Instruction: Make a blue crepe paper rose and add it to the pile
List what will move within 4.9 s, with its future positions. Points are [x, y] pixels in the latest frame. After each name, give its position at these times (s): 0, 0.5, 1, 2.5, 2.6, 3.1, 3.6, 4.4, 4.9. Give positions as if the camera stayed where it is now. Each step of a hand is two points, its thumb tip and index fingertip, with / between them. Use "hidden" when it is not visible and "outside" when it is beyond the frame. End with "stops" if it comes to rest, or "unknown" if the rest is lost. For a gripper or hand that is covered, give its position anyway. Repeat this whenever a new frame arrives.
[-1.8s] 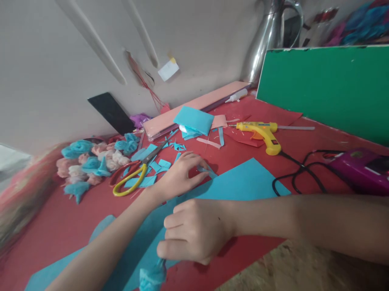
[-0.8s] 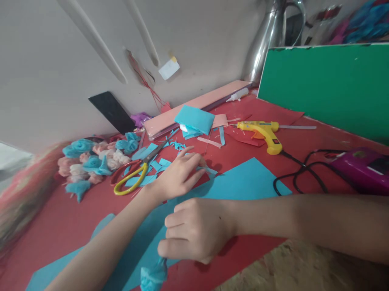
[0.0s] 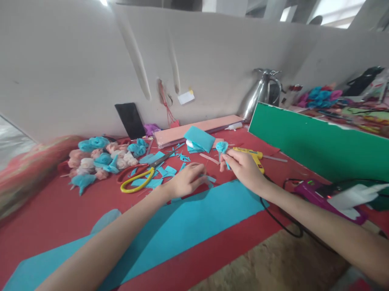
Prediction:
blue crepe paper rose: [222, 148] [224, 165] [230, 164] [167, 152] [170, 148] [156, 176] [155, 172] [158, 163] [174, 142]
left hand: [209, 176]/[205, 182] [208, 176]/[205, 181] [210, 175]/[205, 178] [156, 164]/[163, 165] [156, 164]/[163, 165] [158, 187]/[159, 191] [158, 176]/[160, 200] [164, 168]/[164, 178] [151, 161]/[163, 158]
right hand: [219, 155]/[219, 163] [221, 174]/[220, 172] [225, 172]/[225, 174] [166, 165]/[167, 187] [168, 163]/[169, 184] [163, 185]/[170, 215] [156, 186]/[146, 211] [161, 180]/[157, 182] [175, 158]/[169, 168]

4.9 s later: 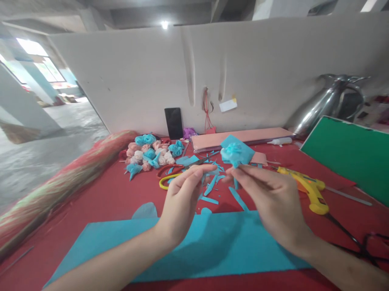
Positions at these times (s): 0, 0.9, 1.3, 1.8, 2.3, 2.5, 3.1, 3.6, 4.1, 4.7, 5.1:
blue crepe paper rose: [232, 154] [242, 140] [228, 154] [253, 133] [256, 131] [257, 131] [253, 133] [248, 138] [214, 169] [221, 166] [222, 174]
narrow blue paper strip: hidden [215, 168] [220, 173] [238, 154] [236, 156] [236, 157] [234, 159] [229, 167] [214, 179] [218, 179] [219, 190]
left hand: [204, 168]/[216, 168] [216, 174]/[215, 173] [220, 179]/[215, 175] [213, 181]/[212, 180] [208, 180]/[209, 178] [208, 180]/[206, 166] [199, 167]/[204, 162] [218, 177]/[218, 179] [212, 174]/[214, 178] [216, 181]/[222, 182] [223, 187]/[221, 202]
right hand: [230, 171]/[222, 181] [239, 153]/[235, 154] [226, 166]/[223, 170] [249, 142]/[249, 143] [252, 142]/[250, 141] [251, 143]/[250, 141] [248, 144]/[245, 145] [246, 150]/[242, 153] [214, 183]/[211, 194] [221, 181]/[218, 190] [225, 190]/[223, 212]

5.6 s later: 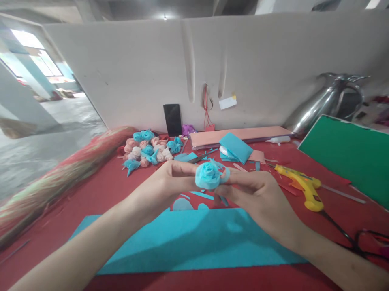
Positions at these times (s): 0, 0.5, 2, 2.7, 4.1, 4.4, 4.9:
blue crepe paper rose: [208, 175] [217, 164] [211, 170] [215, 169] [217, 180] [215, 178] [211, 183]
narrow blue paper strip: [226, 175] [227, 173] [232, 182] [233, 182] [243, 220] [248, 216] [250, 221]
left hand: [215, 183]/[224, 185] [215, 179]/[224, 184] [220, 184]/[218, 191] [223, 188]/[218, 200] [224, 192]/[222, 189] [222, 190]/[219, 188] [221, 193]/[217, 189]
right hand: [212, 186]/[216, 208] [218, 178]/[219, 200] [211, 190]/[211, 210] [216, 191]/[221, 225] [232, 192]/[225, 194] [230, 194]/[220, 197] [238, 195]/[222, 201]

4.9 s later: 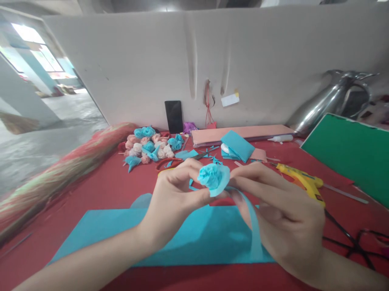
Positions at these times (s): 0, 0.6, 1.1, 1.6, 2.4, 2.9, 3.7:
blue crepe paper rose: [213, 179] [209, 182] [217, 163] [216, 169] [216, 171] [221, 167] [221, 174]
narrow blue paper strip: [253, 217] [224, 222] [226, 190] [223, 201] [219, 203] [254, 194] [247, 188]
left hand: [223, 189]/[219, 185] [237, 196]/[217, 194] [226, 184]/[222, 180] [222, 184]/[222, 193] [224, 183]/[218, 186] [224, 186]/[226, 200] [225, 198]/[230, 203]
right hand: [241, 192]/[225, 197] [232, 197]/[220, 201] [220, 190]/[216, 185] [224, 191]/[221, 194] [209, 206]/[208, 207] [218, 188]/[221, 217] [221, 192]/[242, 226]

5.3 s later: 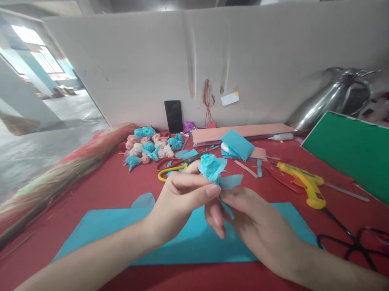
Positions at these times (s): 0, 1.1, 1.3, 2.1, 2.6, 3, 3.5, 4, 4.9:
blue crepe paper rose: [213, 169] [212, 168] [212, 167] [221, 163] [218, 166] [219, 169] [221, 169] [214, 169] [213, 173]
narrow blue paper strip: [231, 182] [253, 192] [250, 185] [250, 177] [240, 176] [235, 183] [256, 186] [247, 188] [248, 190]
right hand: [218, 189]/[226, 219] [225, 189]/[234, 196] [225, 188]/[234, 193] [220, 187]/[218, 205] [218, 192]/[219, 207] [221, 191]/[217, 203] [224, 190]/[222, 199] [210, 197]/[209, 206] [221, 195]/[242, 231]

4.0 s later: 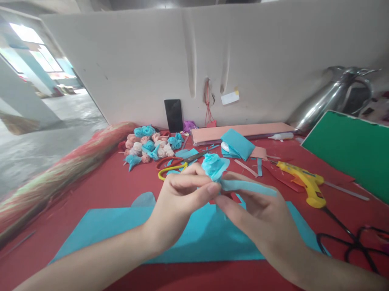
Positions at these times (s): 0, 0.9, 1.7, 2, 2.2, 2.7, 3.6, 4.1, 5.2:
blue crepe paper rose: [215, 168] [214, 172] [216, 174] [212, 169] [213, 168] [217, 177] [211, 192] [207, 190] [213, 166]
narrow blue paper strip: [248, 187] [249, 188] [248, 187] [245, 186] [245, 186] [246, 195] [235, 204] [233, 191] [232, 174]
left hand: [221, 182]/[221, 200] [224, 187]/[229, 215] [222, 190]/[226, 192] [217, 184]/[221, 192] [216, 183]/[222, 193] [222, 190]/[222, 191] [239, 209]/[214, 197] [239, 207]/[219, 184] [220, 179]/[223, 174]
right hand: [210, 196]/[209, 205] [222, 194]/[243, 230] [232, 188]/[233, 189] [234, 187]/[235, 193] [233, 188]/[235, 196] [232, 194]/[231, 198] [230, 208]/[221, 204] [221, 198]/[216, 198] [221, 178]/[210, 178]

